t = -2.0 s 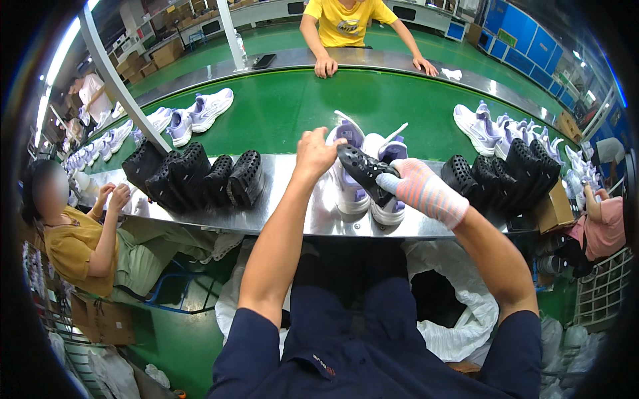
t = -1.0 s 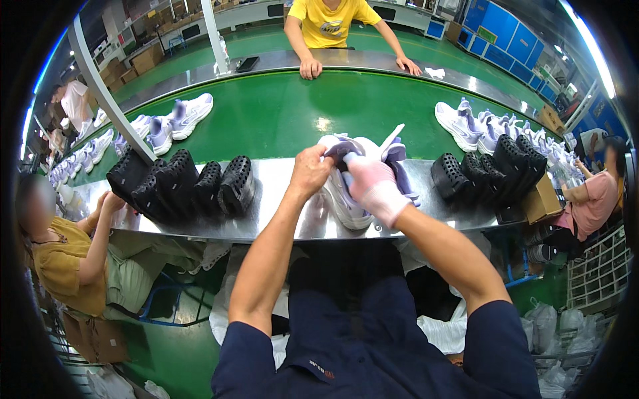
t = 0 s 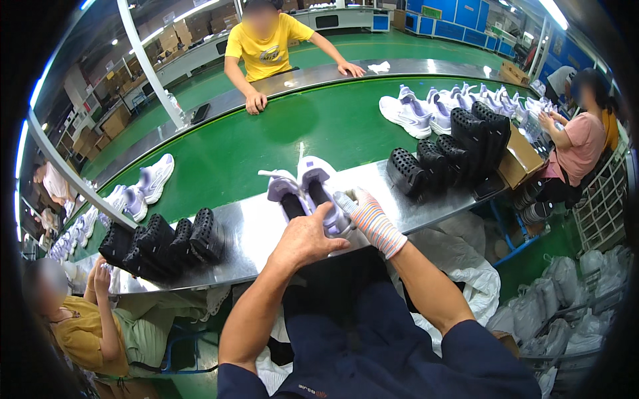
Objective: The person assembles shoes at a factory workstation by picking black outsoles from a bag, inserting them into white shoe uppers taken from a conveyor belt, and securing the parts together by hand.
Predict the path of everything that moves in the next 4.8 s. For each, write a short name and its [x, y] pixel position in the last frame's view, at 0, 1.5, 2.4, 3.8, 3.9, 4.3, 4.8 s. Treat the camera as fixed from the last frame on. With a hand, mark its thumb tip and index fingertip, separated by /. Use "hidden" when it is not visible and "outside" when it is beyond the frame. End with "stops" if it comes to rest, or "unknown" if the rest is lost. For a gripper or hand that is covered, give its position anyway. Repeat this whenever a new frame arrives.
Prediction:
white and lilac sneaker: [287, 197] [260, 90] stops
white and lilac sneaker: [324, 195] [269, 70] stops
white and lilac sneaker: [404, 114] [399, 115] [306, 177] [288, 203] stops
white and lilac sneaker: [438, 112] [429, 116] [337, 168] [311, 180] [311, 180] [333, 202] [352, 198]
black perforated shoe insert: [404, 168] [404, 168] [404, 168] [376, 221] [367, 214] [357, 193] [350, 177]
left hand: [344, 241]/[328, 207] [340, 206]/[328, 189] [312, 199]/[290, 187] [373, 202]/[351, 162] [365, 196]/[346, 158] [327, 161]/[308, 141] [339, 167]/[338, 160]
right hand: [339, 193]/[345, 197] [415, 109]/[423, 109] [329, 164]/[335, 160] [398, 237]/[404, 223] [387, 233]/[397, 230] [364, 189]/[380, 194] [351, 187]/[357, 182]

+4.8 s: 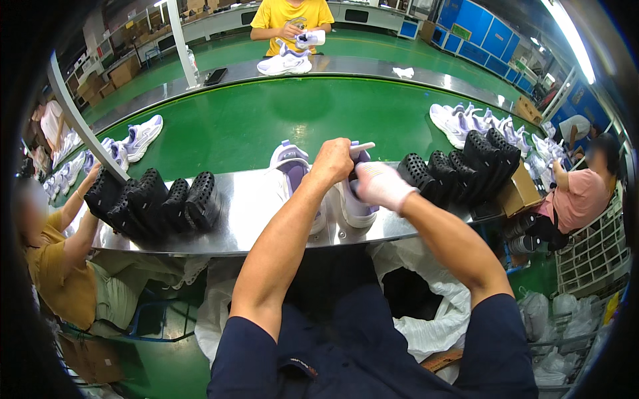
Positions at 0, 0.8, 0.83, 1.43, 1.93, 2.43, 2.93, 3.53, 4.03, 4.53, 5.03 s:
white and lilac sneaker: [298, 183] [298, 183] [298, 183] [298, 183] [298, 183] [298, 183] [298, 183] [313, 194] [305, 195] [301, 200] [300, 199]
white and lilac sneaker: [356, 192] [355, 180] [352, 179] [357, 175] stops
black perforated shoe insert: [122, 215] [122, 215] [122, 215] [117, 213] [162, 239] [261, 276] [340, 208] [313, 175] [302, 176] [303, 192] [299, 185]
left hand: [349, 158]/[349, 152] [316, 211]/[292, 192] [313, 207]/[289, 193] [121, 214]/[106, 211] [235, 246]/[214, 238] [294, 262]/[266, 183] [295, 184]/[276, 159] [304, 169]/[303, 164] [298, 167]/[295, 167] [295, 178]/[291, 178] [293, 198]/[278, 181]
right hand: [358, 180]/[364, 177] [362, 178]/[367, 175] [361, 177]/[367, 175] [370, 187]/[371, 189] [286, 212]/[275, 206] [314, 277]/[309, 251] [350, 220]/[352, 224] [321, 186]/[322, 186] [309, 186]/[311, 182] [316, 189]/[317, 185] [310, 192]/[313, 190]

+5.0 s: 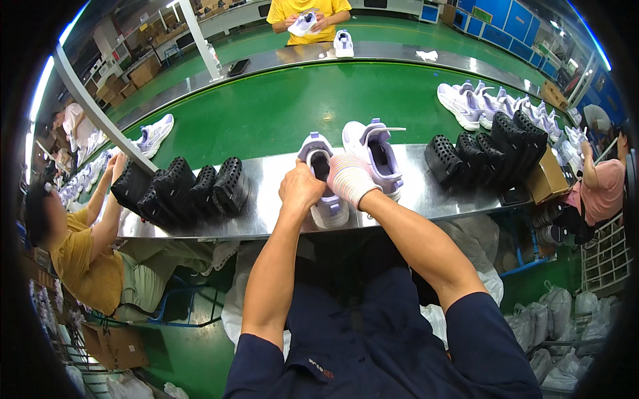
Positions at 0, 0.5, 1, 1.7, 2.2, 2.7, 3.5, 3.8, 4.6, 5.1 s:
white and lilac sneaker: [323, 182] [323, 183] [313, 172] [292, 109] stops
white and lilac sneaker: [377, 159] [377, 159] [347, 170] [327, 104] stops
black perforated shoe insert: [379, 155] [379, 155] [345, 166] [334, 99] hidden hidden hidden hidden hidden hidden
black perforated shoe insert: [321, 168] [324, 175] [322, 173] [304, 100] hidden hidden hidden hidden hidden hidden
white woven sack: [247, 313] [247, 313] [247, 313] [247, 313] [247, 313] [270, 304] [259, 300] [262, 310] [283, 295] [259, 299]
left hand: [316, 181]/[301, 166] [308, 186]/[294, 170] [353, 210]/[344, 185] [335, 156]/[332, 133] [318, 280]/[315, 275] [307, 303]/[301, 307] [301, 276]/[299, 278] [330, 294]/[328, 289] [258, 280]/[252, 275] [233, 271]/[236, 272]
right hand: [333, 174]/[335, 173] [345, 168]/[351, 167] [368, 184]/[373, 179] [389, 195]/[400, 182] [404, 188]/[412, 177] [420, 183]/[425, 172] [373, 214]/[371, 197] [303, 285]/[306, 276] [312, 256]/[313, 254] [257, 283]/[251, 269]

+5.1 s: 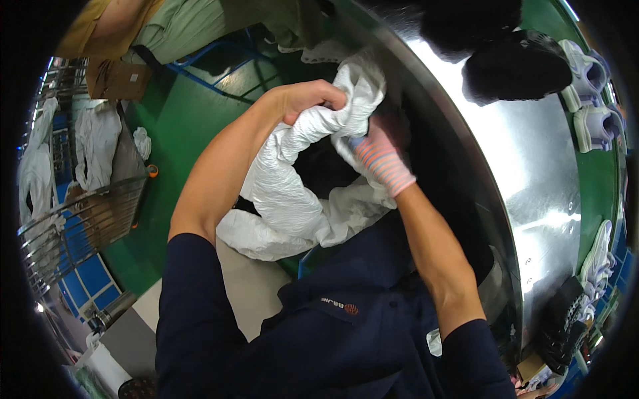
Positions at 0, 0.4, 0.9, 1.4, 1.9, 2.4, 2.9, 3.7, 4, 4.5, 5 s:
white woven sack: [324, 160] [339, 148] [321, 148] [327, 128] [321, 128] [321, 143] [318, 136] stops
black perforated shoe insert: hidden hidden hidden hidden hidden hidden hidden hidden [328, 168] [261, 153] [510, 299]
left hand: [335, 101]/[338, 106] [333, 136]/[322, 98] [322, 122]/[309, 121] [294, 118]/[282, 122] [319, 153]/[317, 141] [322, 225]/[320, 215] [323, 172]/[308, 158] [338, 181]/[333, 169] [335, 178]/[328, 174] [264, 178]/[251, 176] [437, 288]/[452, 270]
right hand: [343, 140]/[353, 115] [368, 119]/[367, 119] [339, 139]/[342, 118] [387, 142]/[392, 131] [519, 221]/[543, 195] [512, 211]/[541, 190] [514, 216]/[544, 195] [509, 213]/[541, 193] [509, 215]/[540, 195] [515, 220]/[543, 204] [548, 316]/[544, 278]

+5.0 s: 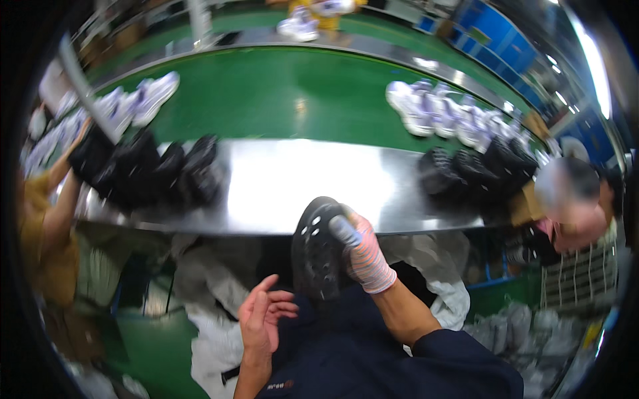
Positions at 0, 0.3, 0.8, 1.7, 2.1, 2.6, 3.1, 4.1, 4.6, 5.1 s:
black perforated shoe insert: [321, 249] [344, 234] [532, 162] [528, 164] hidden hidden hidden hidden hidden hidden
white and lilac sneaker: [409, 106] [409, 106] [409, 106] [409, 106] [409, 111] [396, 119] [321, 173] [348, 173] stops
white and lilac sneaker: [442, 112] [442, 112] [442, 112] [442, 112] [440, 114] [426, 113] [452, 170] [452, 170] [386, 188] [409, 195]
black perforated shoe insert: [437, 170] [437, 170] [437, 170] [437, 170] [437, 170] [437, 170] [437, 170] [442, 216] [408, 193] [397, 188]
left hand: [267, 294]/[280, 279] [347, 249]/[346, 237] [372, 207]/[372, 195] [363, 208]/[363, 205] [364, 215]/[363, 217] [368, 209]/[364, 198] [325, 181]/[316, 171] [448, 189]/[427, 150] [366, 151]/[364, 135] [397, 173]/[387, 144]
right hand: [328, 224]/[312, 217] [388, 252]/[384, 214] [529, 176]/[545, 169] [486, 125]/[494, 116] [436, 123]/[440, 119] [406, 114]/[412, 115] [448, 190]/[456, 173] [488, 230]/[479, 223] [429, 201]/[439, 212] [406, 190]/[416, 184]

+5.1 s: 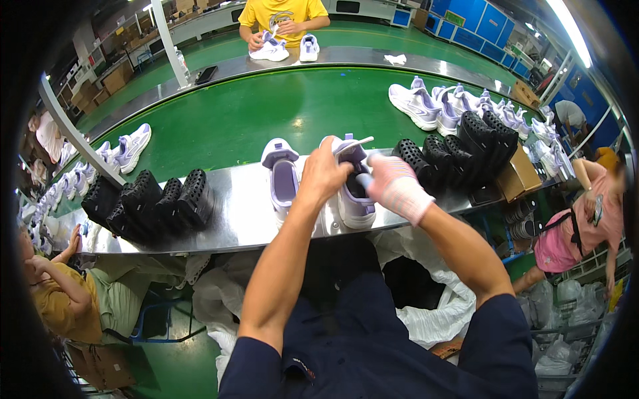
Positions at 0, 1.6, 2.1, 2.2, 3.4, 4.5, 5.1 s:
white and lilac sneaker: [284, 181] [284, 181] [284, 181] [284, 181] [308, 182] [291, 197] [286, 189]
white and lilac sneaker: [353, 186] [335, 173] stops
black perforated shoe insert: [355, 182] hidden [330, 170] stops
black perforated shoe insert: hidden [134, 182] [294, 228] [296, 224] [339, 122] [319, 162] [310, 161]
left hand: [348, 168]/[336, 144] [148, 211]/[124, 212] [281, 186]/[270, 165] [282, 180]/[271, 161] [297, 188]/[290, 182] [286, 157]/[282, 146] [305, 148]/[298, 148]
right hand: [359, 182]/[371, 175] [289, 195]/[292, 181] [306, 249]/[326, 223] [308, 247]/[331, 222] [344, 146]/[357, 154] [315, 180]/[318, 175] [303, 181]/[308, 177]

